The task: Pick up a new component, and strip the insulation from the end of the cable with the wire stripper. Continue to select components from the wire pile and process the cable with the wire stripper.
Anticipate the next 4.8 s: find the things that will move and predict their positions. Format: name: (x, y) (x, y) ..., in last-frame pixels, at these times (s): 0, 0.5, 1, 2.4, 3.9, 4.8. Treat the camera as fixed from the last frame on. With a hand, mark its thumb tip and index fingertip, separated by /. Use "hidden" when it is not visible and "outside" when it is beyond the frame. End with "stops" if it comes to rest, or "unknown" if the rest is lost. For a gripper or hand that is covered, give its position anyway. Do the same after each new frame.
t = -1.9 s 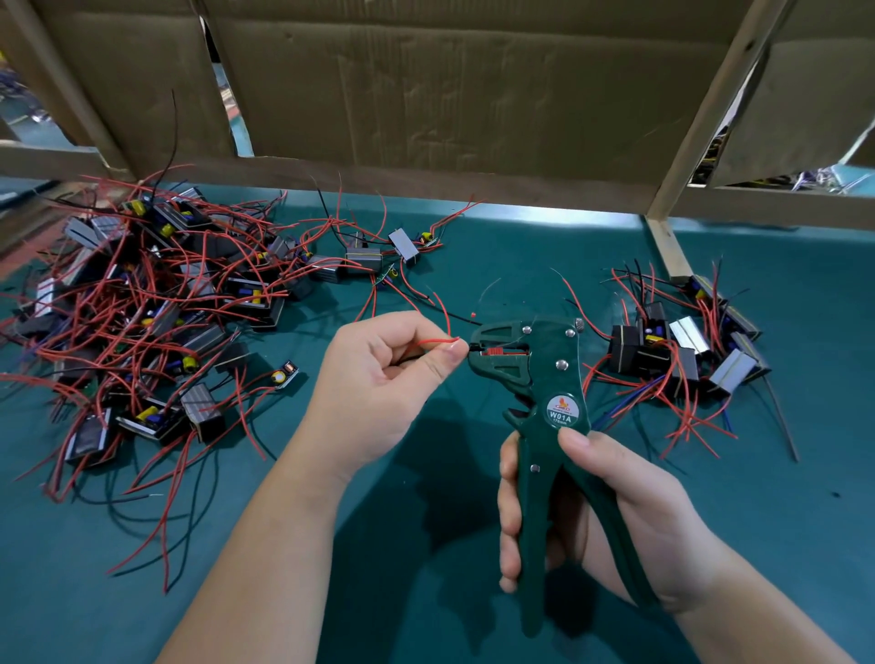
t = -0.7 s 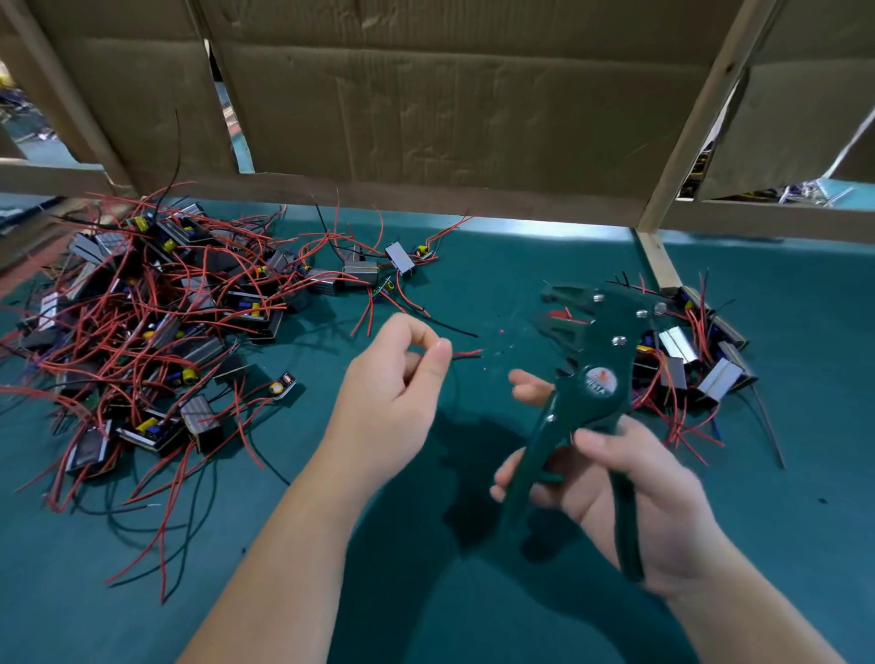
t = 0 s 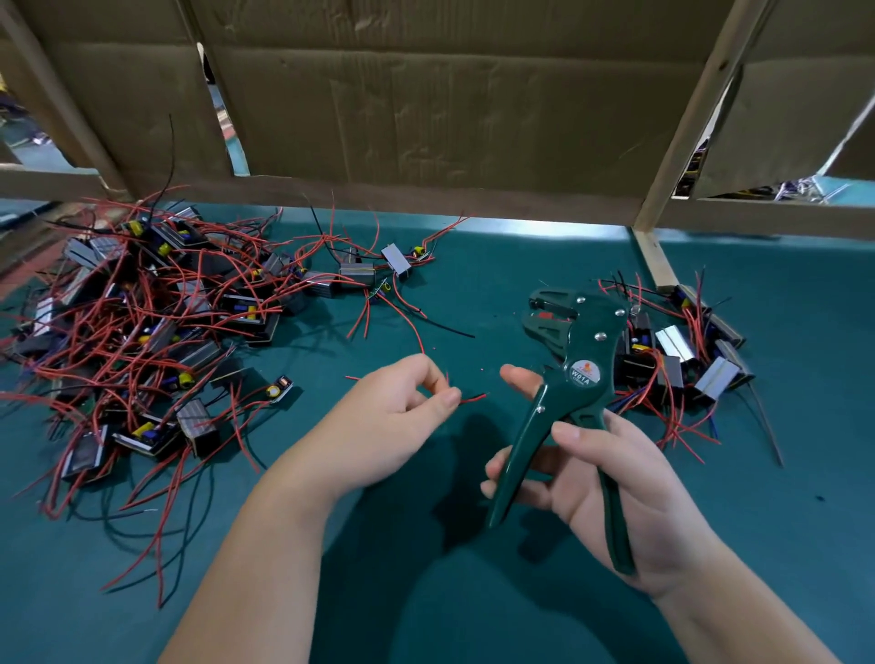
green wire stripper: (578, 372) (633, 351) (608, 363) (600, 377) (604, 397) (578, 388)
black module with red and black wires: (465, 398) (408, 440) (418, 383) (453, 407) (677, 314) (797, 491)
left hand: (455, 387)/(439, 407) (415, 426)/(393, 438) (410, 364)/(400, 387) (452, 381)/(445, 417) (575, 177)/(596, 264) (321, 315)/(329, 270)
right hand: (542, 430)/(501, 377) (596, 378)/(543, 345) (590, 420)/(529, 368) (524, 415)/(538, 395) (569, 502)/(529, 433) (551, 475)/(504, 417)

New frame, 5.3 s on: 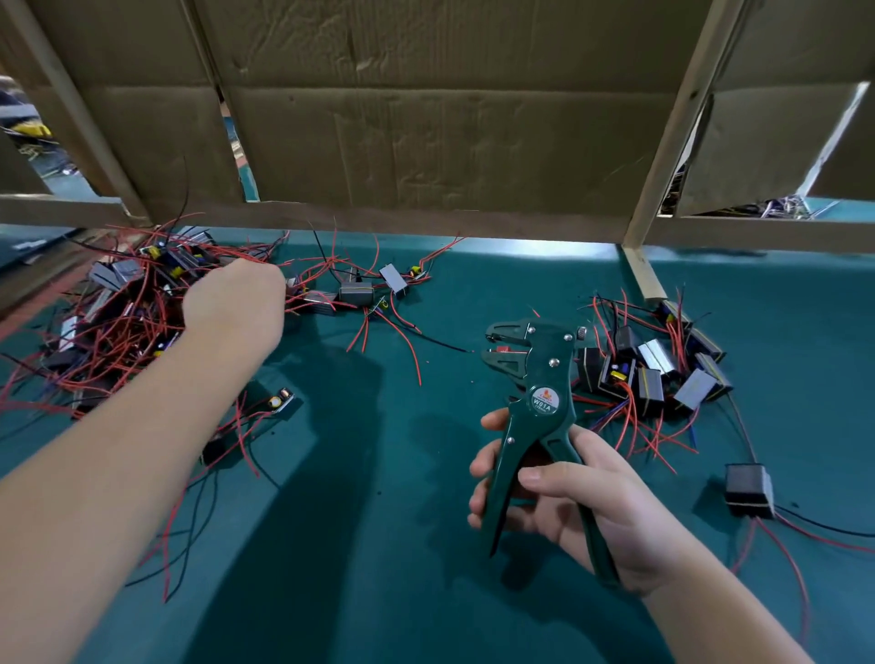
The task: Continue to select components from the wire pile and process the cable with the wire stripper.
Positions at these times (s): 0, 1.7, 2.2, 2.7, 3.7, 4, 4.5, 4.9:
green wire stripper: (540, 400) (558, 394) (563, 392) (568, 389) (569, 383) (559, 389) (515, 426) (544, 418)
black module with red and black wires: hidden (382, 435) (382, 435) (382, 435) (434, 419) (439, 432) (406, 431) (399, 436)
left hand: (232, 314)/(244, 307) (342, 387)/(326, 394) unknown
right hand: (511, 481)/(476, 426) (551, 480)/(480, 409) unknown

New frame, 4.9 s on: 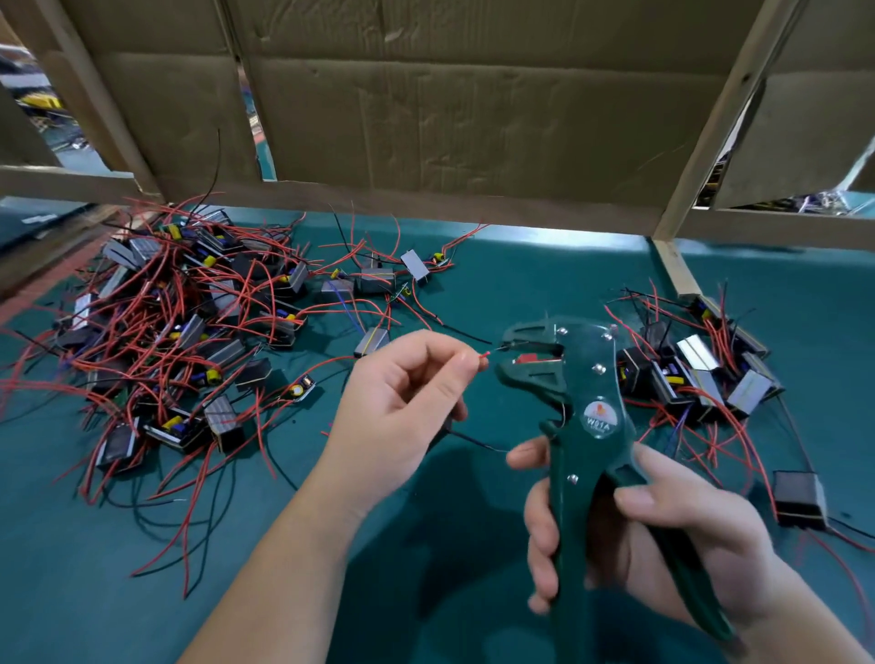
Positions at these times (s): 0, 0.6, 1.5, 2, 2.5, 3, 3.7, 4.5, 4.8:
green wire stripper: (592, 418) (563, 439) (558, 422) (655, 391) (582, 411) (566, 423) (564, 426) (565, 436) (562, 435)
black module with red and black wires: (439, 433) (447, 451) (453, 428) (418, 423) (422, 403) (407, 414) (415, 398) (463, 378) (464, 379)
left hand: (470, 360)/(479, 377) (461, 363)/(442, 395) (450, 370)/(456, 362) (415, 364)/(429, 359) (432, 347)/(416, 362) (414, 361)/(399, 405) (458, 371)/(464, 397) (462, 375)/(465, 398) (462, 377)/(457, 400)
right hand: (549, 491)/(573, 514) (551, 522)/(505, 494) (515, 450)/(521, 492) (634, 397)/(607, 431) (602, 471)/(523, 464) (590, 480)/(512, 484) (580, 472)/(500, 480) (565, 493)/(515, 500) (552, 494)/(514, 501)

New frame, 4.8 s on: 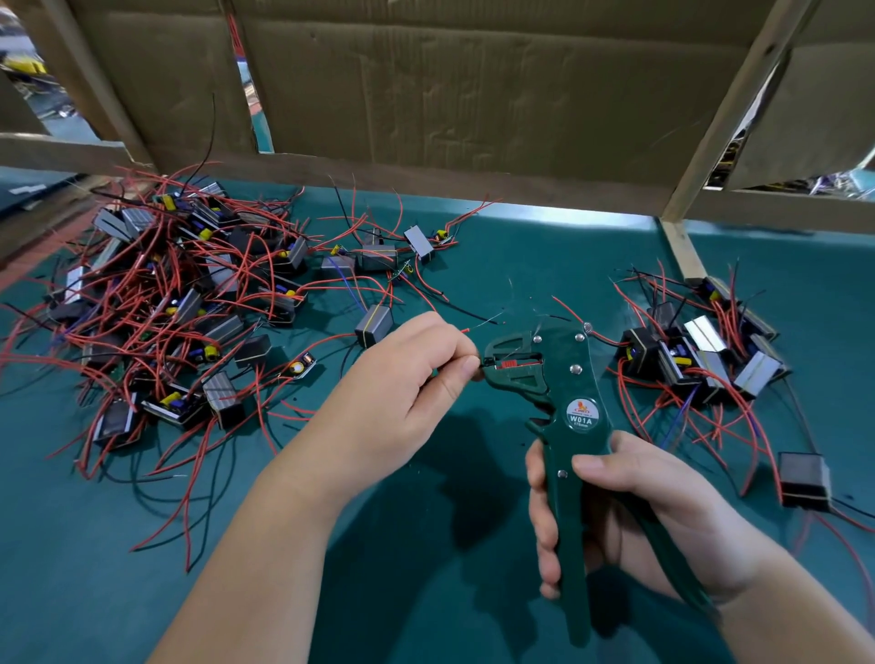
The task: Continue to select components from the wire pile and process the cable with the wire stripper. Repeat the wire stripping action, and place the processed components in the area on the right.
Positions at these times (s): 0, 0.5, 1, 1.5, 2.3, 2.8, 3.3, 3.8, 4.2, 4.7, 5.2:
green wire stripper: (574, 413) (568, 415) (581, 394) (573, 398) (589, 379) (598, 378) (606, 377) (602, 372) (594, 371) (631, 365) (611, 362)
black module with red and black wires: (472, 356) (471, 358) (442, 391) (444, 390) (441, 463) (445, 469) (448, 463) (471, 462) (515, 407) (550, 424) (551, 422)
left hand: (470, 354)/(464, 378) (469, 357)/(458, 379) (485, 368)/(474, 343) (479, 373)/(478, 391) (503, 397)/(508, 417) (507, 403)/(518, 431) (509, 389)/(520, 421) (527, 375)/(550, 361) (505, 349)/(502, 350) (511, 419)/(505, 416) (432, 366)/(437, 375)
right hand: (564, 473)/(522, 479) (552, 470)/(520, 486) (563, 396)/(550, 461) (539, 430)/(540, 476) (584, 448)/(496, 400) (601, 447)/(502, 398) (599, 457)/(516, 402) (534, 434)/(538, 396) (549, 447)/(518, 393) (562, 409)/(573, 373) (551, 410)/(560, 374)

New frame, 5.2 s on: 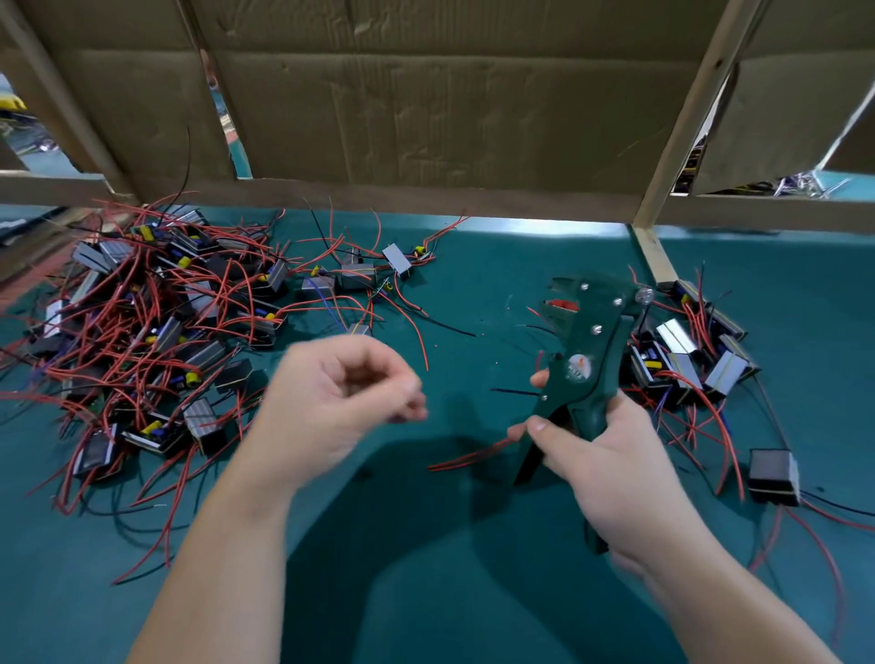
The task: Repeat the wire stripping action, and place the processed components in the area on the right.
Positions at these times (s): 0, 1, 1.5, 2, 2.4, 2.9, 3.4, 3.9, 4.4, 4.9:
green wire stripper: (578, 370) (781, 298) (720, 308) (676, 323) (685, 321) (642, 335) (607, 351) (567, 375) (587, 365) (577, 366)
black module with red and black wires: (526, 431) (650, 365) hidden hidden hidden (693, 357) stops
grey module with red, black and blue wires: (357, 331) (354, 334) (425, 357) (412, 343) (384, 322) (418, 396) (398, 376) (402, 403) (413, 396) (426, 406)
left hand: (404, 383)/(407, 392) (358, 348)/(376, 332) (401, 373)/(429, 356) (387, 352)/(406, 320) (395, 348)/(387, 323) (423, 361)/(399, 328) (395, 333)/(424, 365) (412, 333)/(429, 362) (466, 380)/(464, 390) (467, 368)/(462, 393)
right hand: (524, 420)/(530, 384) (684, 325)/(721, 243) (641, 363)/(617, 304) (611, 376)/(581, 323) (638, 377)/(591, 320) (602, 386)/(559, 341) (564, 405)/(529, 365) (539, 443)/(493, 396) (536, 431)/(494, 376) (536, 434)/(497, 387)

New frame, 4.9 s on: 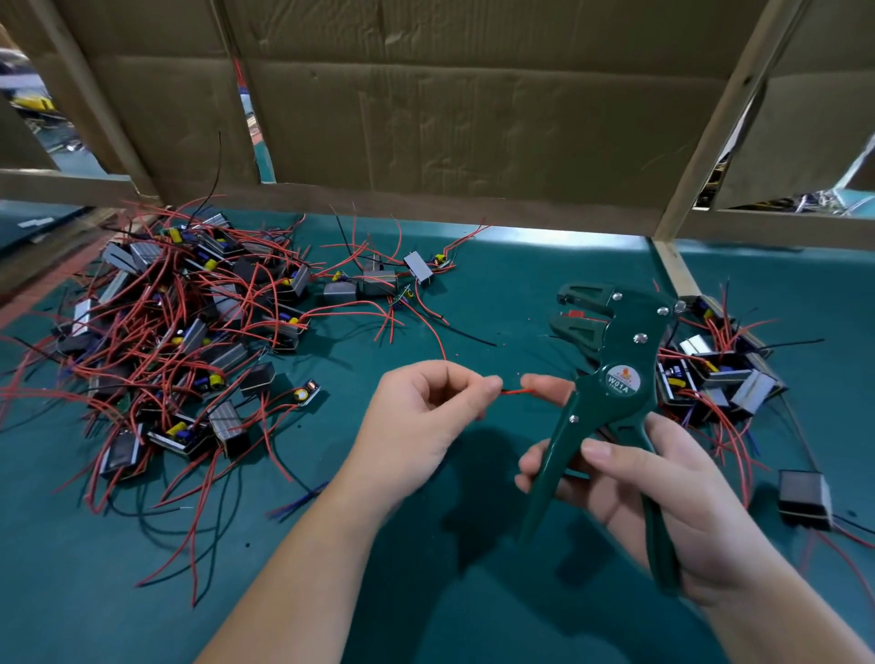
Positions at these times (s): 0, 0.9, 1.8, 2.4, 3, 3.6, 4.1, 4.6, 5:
green wire stripper: (615, 382) (578, 395) (593, 396) (595, 408) (594, 408) (606, 401) (597, 410) (580, 431) (587, 432)
grey module with red, black and blue wires: (458, 418) (448, 398) (474, 449) (461, 472) (440, 508) (424, 503) (421, 387) stops
left hand: (500, 380)/(495, 406) (493, 386)/(497, 393) (505, 393)/(506, 392) (476, 361)/(486, 370) (511, 403)/(499, 425) (510, 416)/(509, 439) (475, 357)/(476, 365) (482, 367)/(487, 372) (482, 369)/(489, 379)
right hand: (573, 450)/(530, 400) (543, 461)/(517, 400) (558, 465)/(511, 395) (566, 476)/(502, 409) (589, 472)/(506, 413) (602, 487)/(515, 417) (600, 477)/(513, 444) (567, 501)/(515, 475) (564, 499)/(528, 486)

